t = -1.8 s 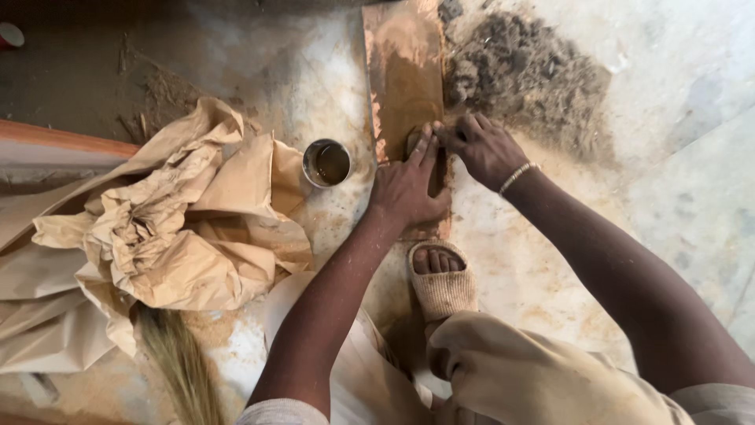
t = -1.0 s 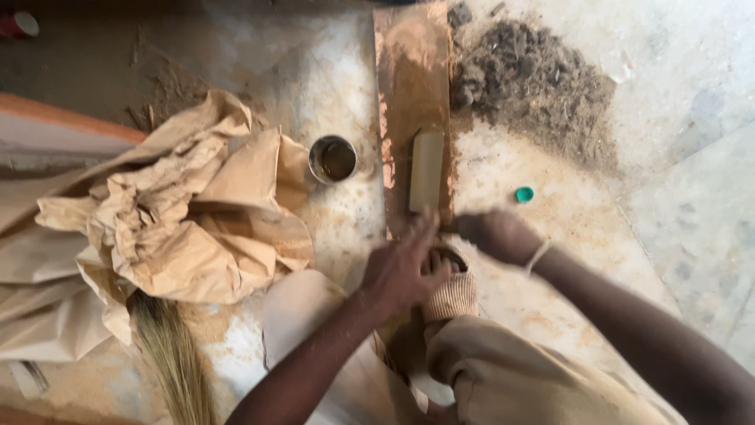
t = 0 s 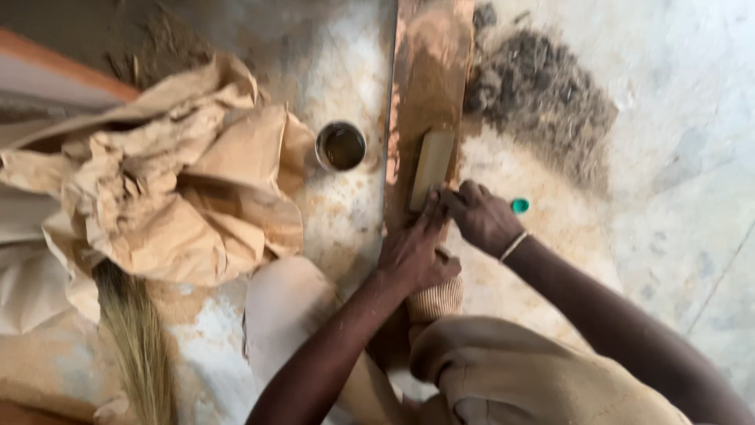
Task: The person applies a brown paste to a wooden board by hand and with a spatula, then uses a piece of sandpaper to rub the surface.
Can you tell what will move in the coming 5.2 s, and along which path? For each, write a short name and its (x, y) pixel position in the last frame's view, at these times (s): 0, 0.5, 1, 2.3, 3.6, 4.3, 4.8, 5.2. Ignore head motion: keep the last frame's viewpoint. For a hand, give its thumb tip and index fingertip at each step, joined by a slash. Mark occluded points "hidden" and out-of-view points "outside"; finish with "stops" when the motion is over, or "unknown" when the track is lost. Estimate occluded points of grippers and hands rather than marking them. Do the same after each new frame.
flat metal blade: (440, 192) (441, 197) (445, 192) (445, 201) (454, 173) (458, 180) (470, 144) (469, 149)
left hand: (458, 257)/(445, 183) (456, 261)/(443, 185) (450, 254)/(442, 183) (446, 270)/(442, 194) (451, 245)/(445, 171) (461, 241)/(454, 172) (470, 214)/(461, 146) (477, 220)/(463, 154)
right hand: (456, 205)/(443, 189) (460, 207)/(444, 189) (468, 206)/(449, 183) (464, 217)/(446, 189) (470, 181)/(454, 162) (471, 181)/(456, 165) (483, 156)/(479, 145) (475, 159)/(471, 143)

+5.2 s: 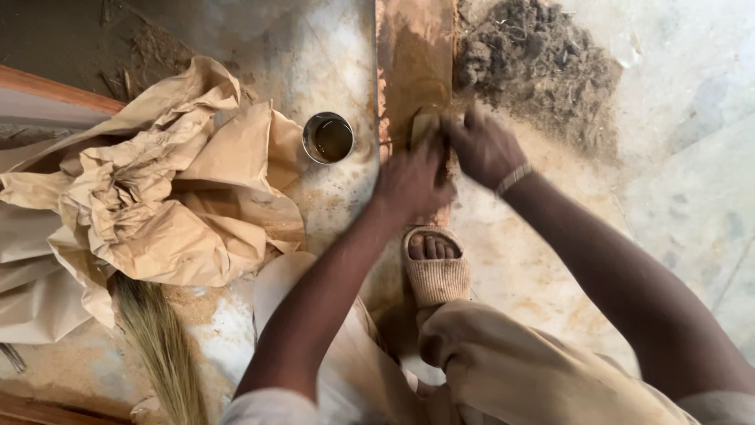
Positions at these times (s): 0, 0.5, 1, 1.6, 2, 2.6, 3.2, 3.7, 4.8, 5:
flat metal blade: (444, 129) (465, 200) (462, 224) (465, 222) (464, 218) (465, 220) (464, 222) (467, 220) (437, 156) (442, 159)
left hand: (455, 197)/(437, 134) (408, 222)/(407, 188) (448, 207)/(452, 201) (435, 211)/(443, 212) (436, 222)/(446, 186) (444, 222)/(436, 195) (443, 227)/(444, 193) (438, 227)/(440, 204) (449, 209)/(439, 163) (452, 210)/(442, 162)
right hand: (451, 139)/(446, 124) (489, 216)/(465, 215) (480, 212)/(454, 236) (487, 212)/(459, 233) (493, 207)/(457, 218) (492, 209)/(457, 224) (490, 212)/(456, 225) (494, 210)/(458, 222) (450, 158)/(450, 146) (450, 178)/(447, 153)

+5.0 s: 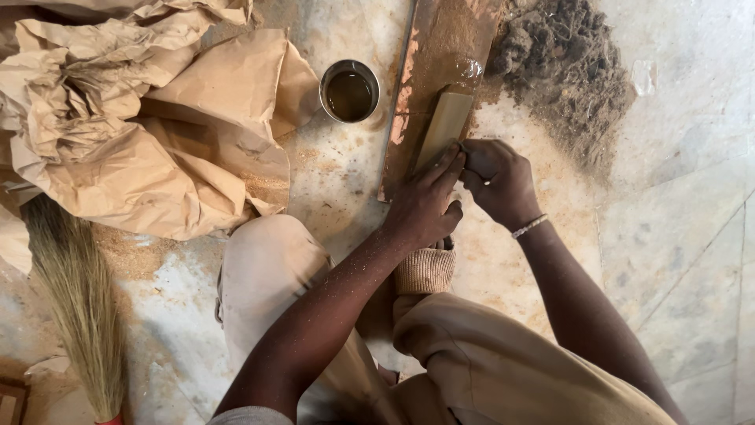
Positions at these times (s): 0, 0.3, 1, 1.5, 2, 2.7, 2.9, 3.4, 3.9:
flat metal blade: (460, 149) (455, 148) (458, 135) (455, 164) (464, 136) (461, 159) (478, 84) (463, 118) (444, 167)
left hand: (457, 204)/(458, 152) (456, 202)/(456, 148) (462, 189)/(454, 140) (468, 205)/(466, 132) (475, 200)/(475, 120) (481, 207)/(478, 136) (487, 155)/(473, 104) (476, 170)/(464, 116) (328, 134)/(299, 95)
right hand: (465, 171)/(468, 143) (464, 158)/(459, 139) (451, 150)/(460, 131) (448, 183)/(457, 159) (461, 139)/(458, 122) (455, 163)/(460, 142) (469, 109)/(485, 92) (453, 135)/(460, 109) (476, 162)/(442, 187)

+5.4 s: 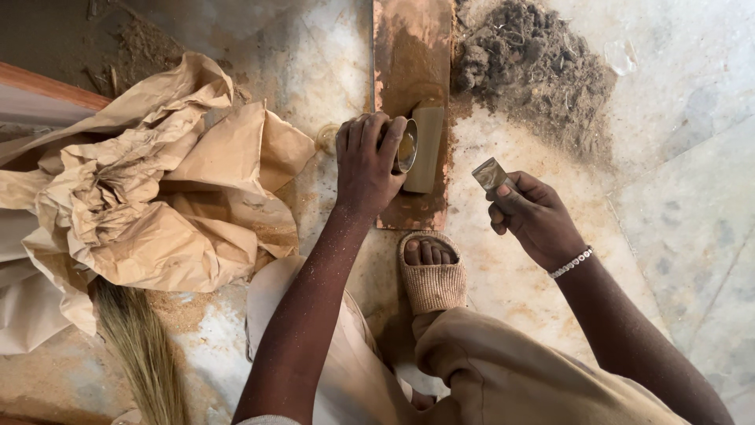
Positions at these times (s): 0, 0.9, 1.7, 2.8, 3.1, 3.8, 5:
steel cup: (401, 144) (347, 134) (330, 144) stops
flat metal blade: (492, 178) (468, 175) (432, 140) (452, 141) (449, 109) (440, 162) (436, 173)
left hand: (402, 162)/(402, 117) (374, 150)/(323, 115) (429, 193)/(426, 146) (454, 203)/(445, 131) (450, 171)/(435, 114) (444, 226)/(433, 160) (444, 239)/(430, 169)
right hand: (506, 186)/(498, 192) (488, 177)/(470, 181) (451, 153)/(434, 128) (457, 156)/(447, 128) (462, 121)/(450, 102) (453, 170)/(438, 153) (444, 182)/(437, 163)

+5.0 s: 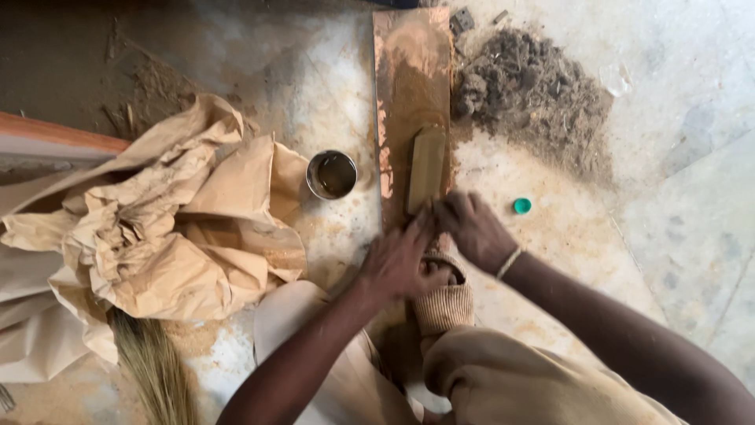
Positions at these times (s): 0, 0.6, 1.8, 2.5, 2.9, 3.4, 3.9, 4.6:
flat metal blade: (434, 210) (444, 150) (447, 153) (452, 214) (451, 228) (450, 176) (448, 220) (455, 161)
left hand: (443, 275)/(428, 206) (461, 218)/(438, 155) (460, 220)/(438, 158) (471, 270)/(455, 202) (463, 287)/(441, 219) (445, 236)/(439, 176) (445, 279)/(435, 209) (449, 223)/(443, 157)
right hand: (443, 217)/(435, 200) (453, 170)/(447, 156) (469, 175)/(455, 153) (467, 225)/(456, 197) (463, 246)/(453, 223) (459, 175)/(460, 167) (463, 224)/(444, 213) (474, 172)/(453, 157)

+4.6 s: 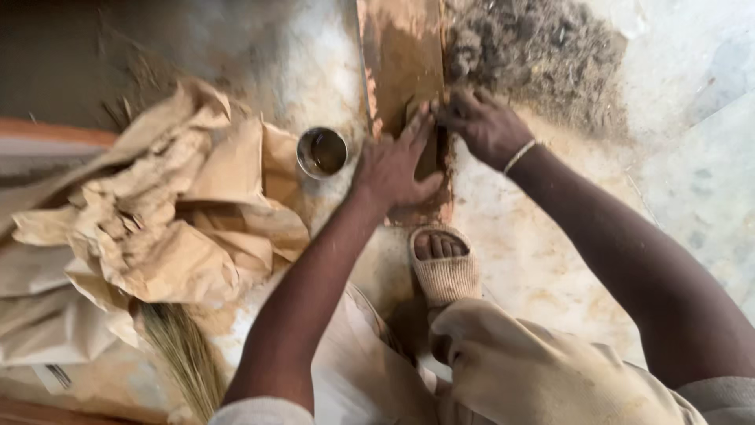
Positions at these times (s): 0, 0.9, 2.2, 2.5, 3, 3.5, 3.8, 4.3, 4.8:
flat metal blade: (439, 113) (437, 100) (424, 97) (434, 118) (428, 107) (433, 108) (431, 175) (411, 151) (413, 111)
left hand: (436, 180)/(425, 110) (437, 169)/(423, 99) (433, 167)/(410, 104) (440, 180)/(417, 114) (442, 175)/(416, 108) (438, 175)/(418, 110) (422, 251)/(403, 187) (433, 212)/(412, 150) (428, 183)/(401, 111)
right hand: (461, 124)/(437, 109) (470, 112)/(432, 95) (438, 109)/(431, 93) (459, 126)/(422, 113) (455, 122)/(423, 108) (457, 116)/(427, 105) (452, 184)/(434, 176) (427, 164)/(415, 143) (425, 111)/(409, 102)

